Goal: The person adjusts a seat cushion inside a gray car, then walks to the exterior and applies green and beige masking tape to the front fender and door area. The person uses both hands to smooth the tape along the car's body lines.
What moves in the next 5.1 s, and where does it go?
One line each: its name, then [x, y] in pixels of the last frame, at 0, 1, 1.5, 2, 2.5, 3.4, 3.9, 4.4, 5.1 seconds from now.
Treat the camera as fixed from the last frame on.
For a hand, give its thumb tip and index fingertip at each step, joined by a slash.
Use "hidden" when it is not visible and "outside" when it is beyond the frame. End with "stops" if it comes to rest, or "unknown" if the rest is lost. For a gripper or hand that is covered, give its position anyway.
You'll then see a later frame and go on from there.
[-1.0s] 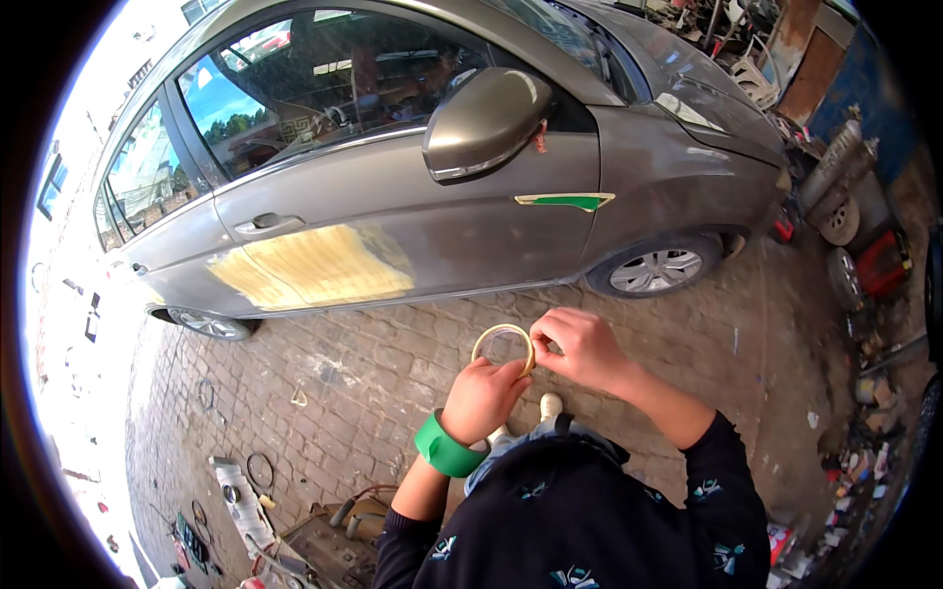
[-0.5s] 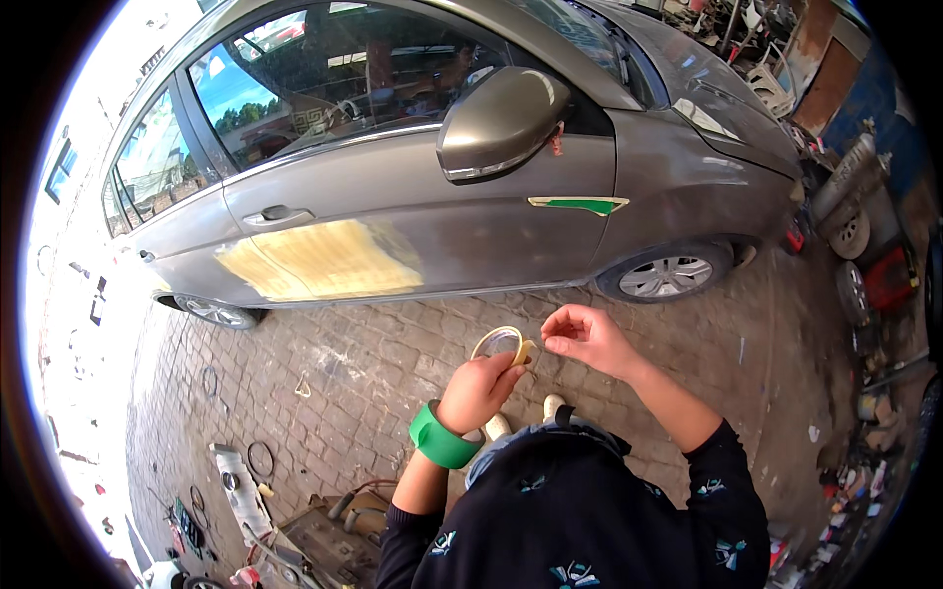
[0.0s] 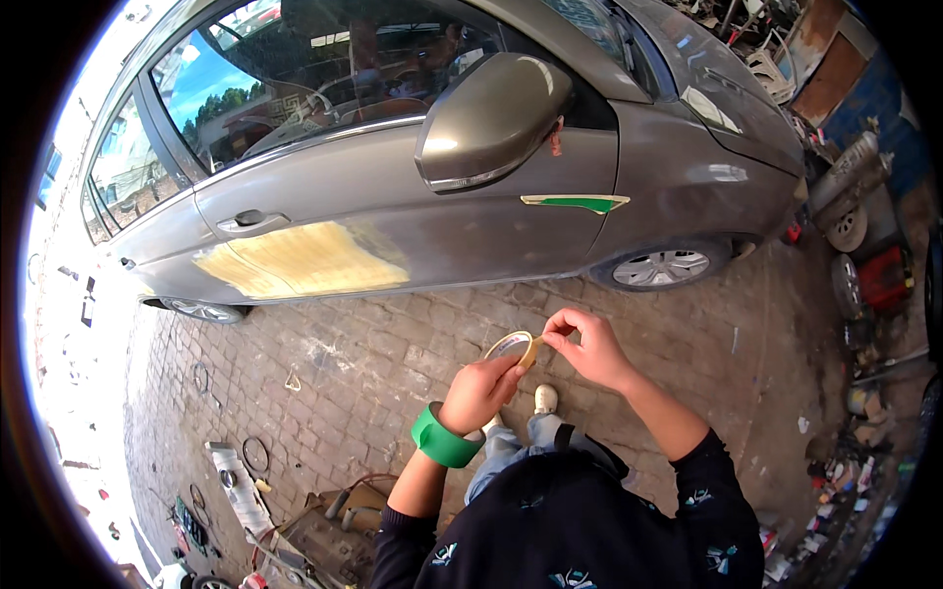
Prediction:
beige masking tape roll: [511, 353] [526, 258] [516, 258] [497, 261] [477, 234] [482, 226] [484, 230] [484, 227] [487, 248]
short beige masking tape strip: hidden [547, 250] [549, 256] [554, 227] [543, 206] [539, 203] [540, 204] [540, 204] [548, 232]
left hand: [525, 374]/[521, 371] [530, 258]/[530, 252] [523, 262]/[525, 257] [494, 262]/[488, 245] [530, 217]/[520, 214] [529, 206]/[523, 209] [528, 209]/[520, 213] [528, 205]/[522, 208] [527, 244]/[524, 243]
right hand: [547, 339]/[551, 334] [549, 247]/[563, 248] [542, 259]/[561, 258] [551, 230]/[569, 233] [540, 206]/[557, 210] [540, 204]/[552, 210] [542, 207]/[552, 212] [541, 205]/[552, 210] [539, 236]/[554, 222]

